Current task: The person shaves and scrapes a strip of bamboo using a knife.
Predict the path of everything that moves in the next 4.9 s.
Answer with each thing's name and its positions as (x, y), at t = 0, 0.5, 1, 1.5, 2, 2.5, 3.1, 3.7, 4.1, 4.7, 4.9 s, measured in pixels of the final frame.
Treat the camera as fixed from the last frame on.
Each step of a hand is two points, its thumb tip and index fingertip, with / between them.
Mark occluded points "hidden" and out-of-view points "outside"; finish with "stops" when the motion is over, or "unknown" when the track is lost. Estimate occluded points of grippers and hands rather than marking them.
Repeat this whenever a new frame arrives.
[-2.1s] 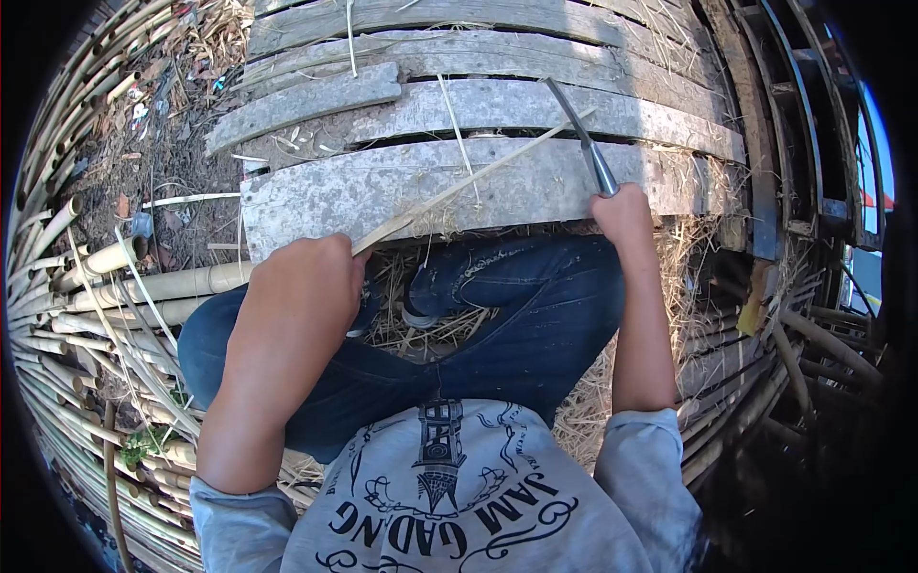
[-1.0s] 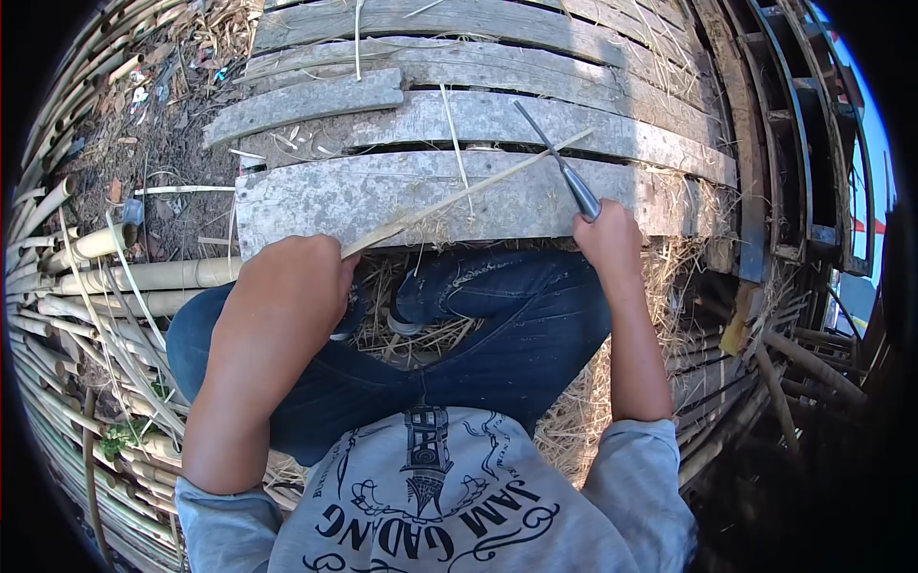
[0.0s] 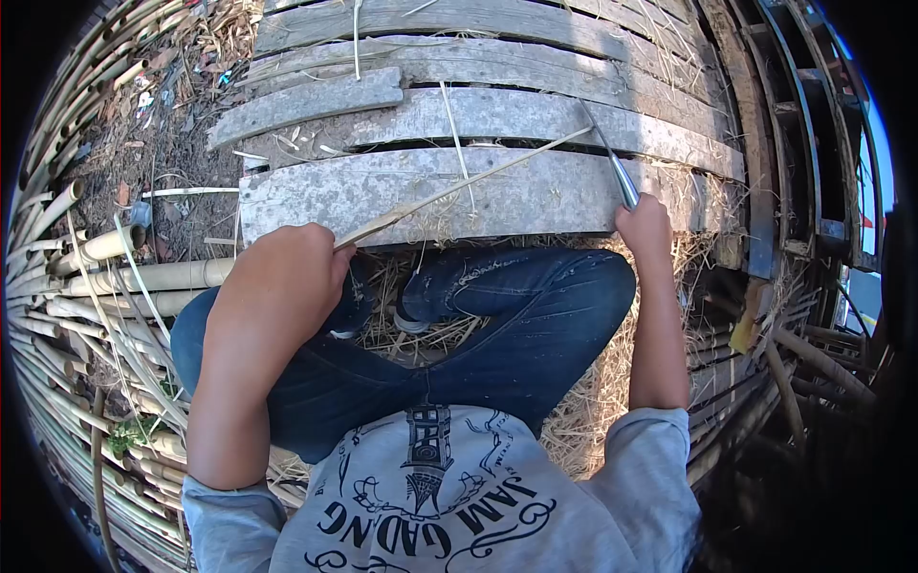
thin pale bamboo strip: (459, 186) (466, 184) (466, 194) (471, 198) (474, 205) (492, 206) (473, 213) (483, 208) (486, 202) (483, 192) (495, 191)
steel knife with metal handle: (612, 158) (461, 205) (488, 196) (537, 200) (567, 208) (539, 227) (623, 206) (624, 186) (587, 187) (425, 229) (438, 228)
left hand: (345, 250)/(314, 268) (349, 252)/(314, 270) (361, 254)/(327, 273) (375, 257)/(336, 276) (379, 265)/(340, 283) (398, 268)/(364, 282) (379, 274)/(345, 290) (376, 267)/(341, 285) (376, 262)/(336, 279) (387, 245)/(332, 264) (401, 247)/(339, 259)
right hand: (622, 206)/(635, 209) (478, 247)/(505, 264) (501, 237)/(533, 259) (542, 235)/(561, 259) (569, 245)/(582, 269) (542, 252)/(568, 259) (623, 234)/(632, 258) (621, 212)/(629, 240) (591, 217)/(603, 240) (434, 274)/(456, 292) (451, 271)/(478, 284)

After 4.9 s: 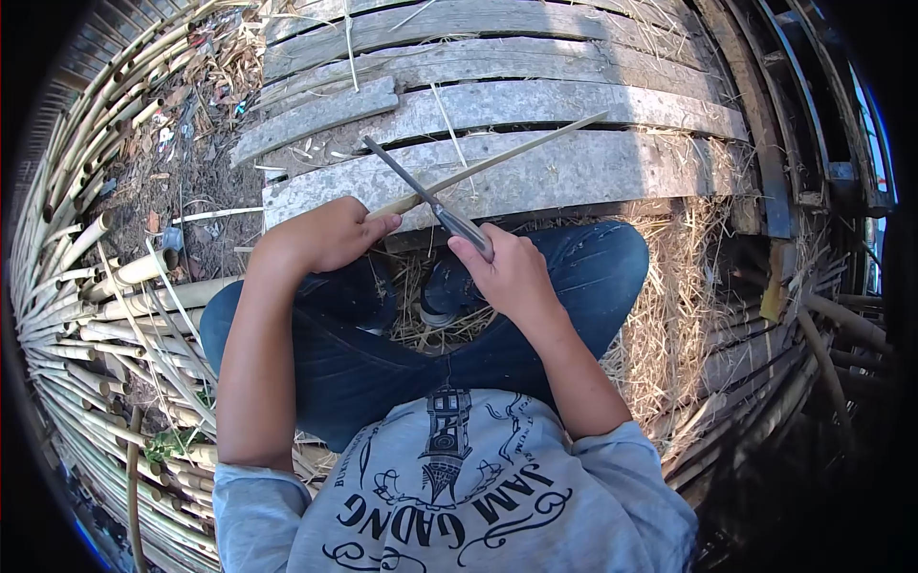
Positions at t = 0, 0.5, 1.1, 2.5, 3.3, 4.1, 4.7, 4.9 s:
thin pale bamboo strip: (482, 166) (485, 161) (491, 167) (504, 240) (474, 246) (471, 247) (469, 256) (473, 260)
steel knife with metal handle: (436, 206) (458, 203) (466, 213) (514, 281) (487, 267) (477, 284) (537, 247) (614, 192)
left hand: (402, 223)/(351, 243) (392, 221)/(351, 234) (401, 219)/(370, 234) (432, 327)/(412, 342) (399, 355)/(384, 370) (397, 359)/(384, 372) (394, 361)/(380, 368) (396, 368)/(381, 373)
right hand: (450, 241)/(481, 256) (475, 244)/(499, 250) (473, 240)/(504, 262) (518, 305)/(558, 300) (498, 295)/(538, 293) (492, 305)/(537, 304) (539, 269)/(582, 257) (615, 206)/(640, 229)

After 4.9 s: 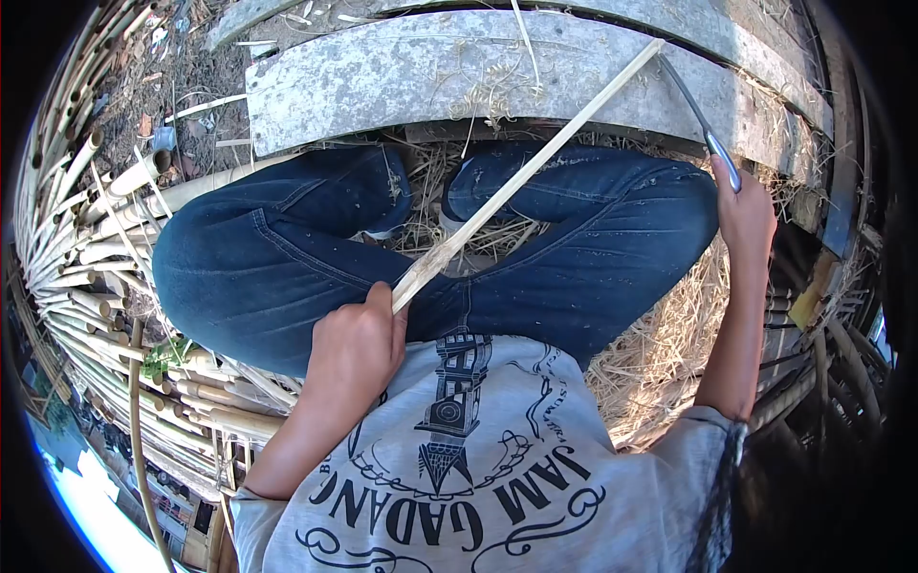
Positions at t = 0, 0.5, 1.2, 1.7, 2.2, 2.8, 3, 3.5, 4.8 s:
thin pale bamboo strip: (525, 173) (534, 165) (522, 173) (534, 156) (542, 163) (527, 157) (515, 148) (519, 153) (516, 156)
steel knife with metal handle: (709, 135) (597, 154) (684, 106) (674, 89) (692, 93) (503, 220) (463, 223) (494, 204) (665, 94)
left hand: (402, 307)/(381, 311) (404, 299)/(386, 313) (401, 306)/(381, 321) (401, 303)/(383, 318) (406, 302)/(388, 321) (405, 300)/(375, 334) (401, 291)/(370, 334) (409, 293)/(378, 337) (409, 289)/(377, 326)
right hand: (711, 153)/(726, 188) (605, 185)/(649, 188) (688, 124)/(718, 151) (683, 113)/(711, 137) (698, 120)/(721, 144) (529, 267)/(566, 262) (492, 282)/(533, 267) (520, 273)/(545, 250) (655, 171)/(658, 163)

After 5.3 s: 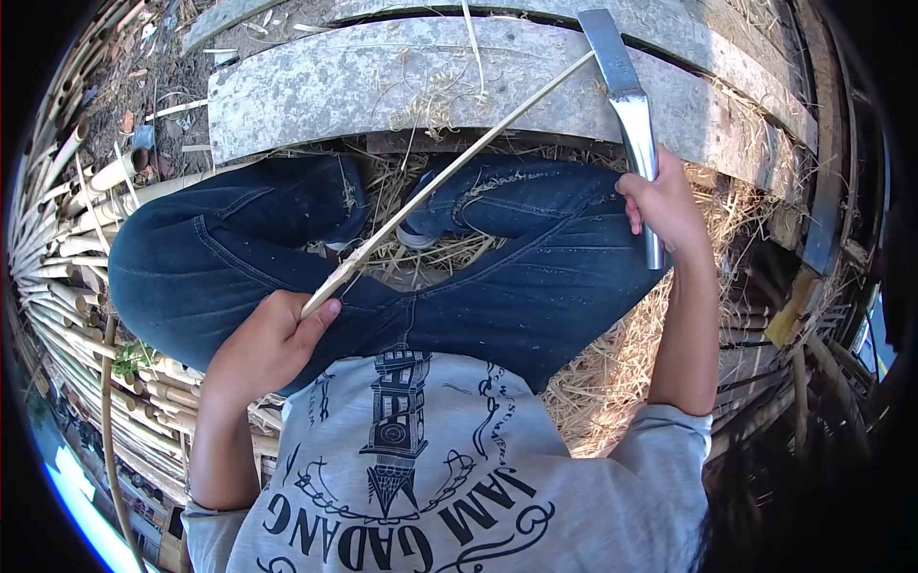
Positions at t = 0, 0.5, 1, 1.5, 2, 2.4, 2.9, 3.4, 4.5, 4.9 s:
thin pale bamboo strip: (446, 173) (452, 160) (453, 161) (439, 168) (435, 165) (434, 169) (435, 174) (433, 169) (425, 186) (432, 193)
steel knife with metal handle: (628, 97) (593, 123) (590, 121) (596, 121) (571, 133) (564, 135) (580, 108) (511, 147) (466, 210) (447, 244)
left hand: (336, 304)/(304, 338) (338, 298)/(296, 344) (342, 299)/(299, 342) (338, 300)/(299, 340) (336, 302)/(295, 344) (335, 300)/(294, 348) (337, 296)/(293, 337) (337, 294)/(300, 342) (348, 297)/(306, 337) (366, 327)/(310, 325)
right hand: (622, 183)/(625, 166) (592, 211)/(589, 191) (582, 213)/(583, 192) (587, 203)/(588, 180) (570, 225)/(568, 193) (560, 224)/(559, 198) (582, 198)/(581, 182) (525, 230)/(523, 201) (467, 294)/(462, 263) (464, 340)/(462, 322)

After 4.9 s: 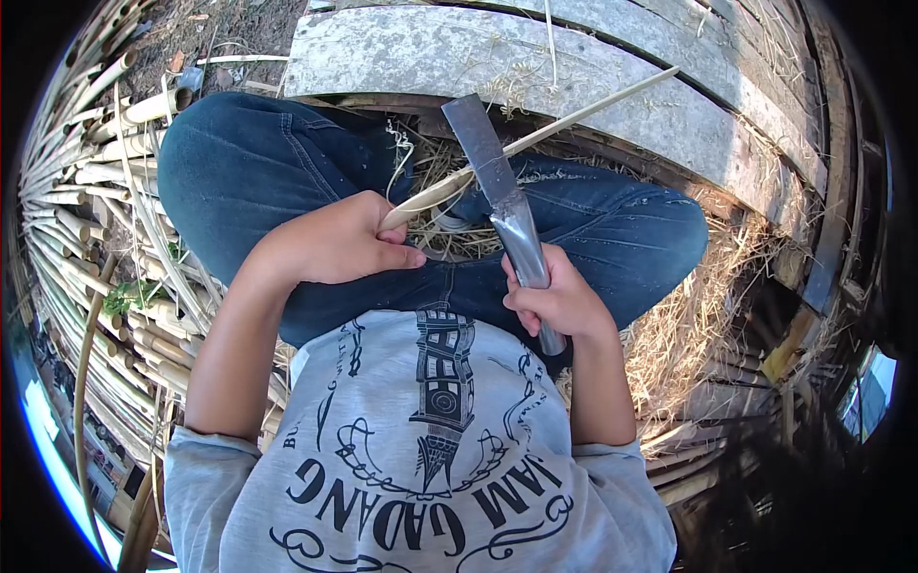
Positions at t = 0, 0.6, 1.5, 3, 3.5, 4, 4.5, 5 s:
thin pale bamboo strip: (515, 146) (514, 147) (514, 149) (515, 147) (513, 151) (530, 159) (550, 151) (550, 151)
steel knife with metal handle: (508, 205) (505, 219) (498, 217) (496, 219) (523, 191) (589, 162) (664, 103) (660, 109)
right hand: (509, 298)/(509, 281) (496, 309)/(500, 291) (496, 299)/(503, 282) (496, 293)/(505, 277) (494, 281)/(508, 267) (547, 227)/(562, 225) (648, 156)/(661, 167) (641, 180)/(644, 182)

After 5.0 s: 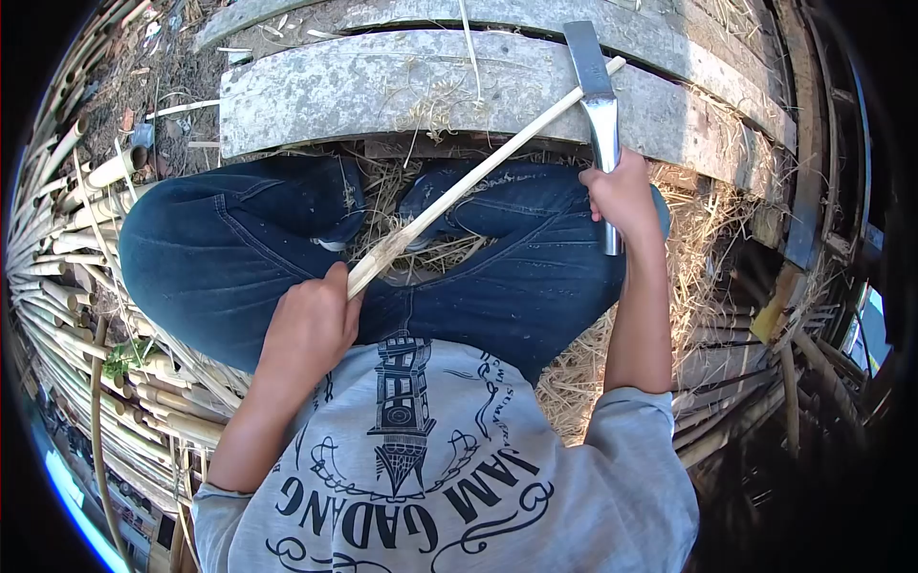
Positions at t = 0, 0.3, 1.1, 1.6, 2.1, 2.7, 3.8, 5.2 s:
steel knife with metal handle: (600, 99) (565, 138) (592, 136) (603, 124) (620, 117) (604, 129) (597, 134) (589, 155)
right hand: (587, 178)/(592, 178) (569, 212)/(571, 194) (574, 210)/(579, 201) (598, 200)/(600, 188) (604, 192)/(608, 179) (601, 208)/(602, 190) (593, 215)/(591, 191) (548, 237)/(559, 211)

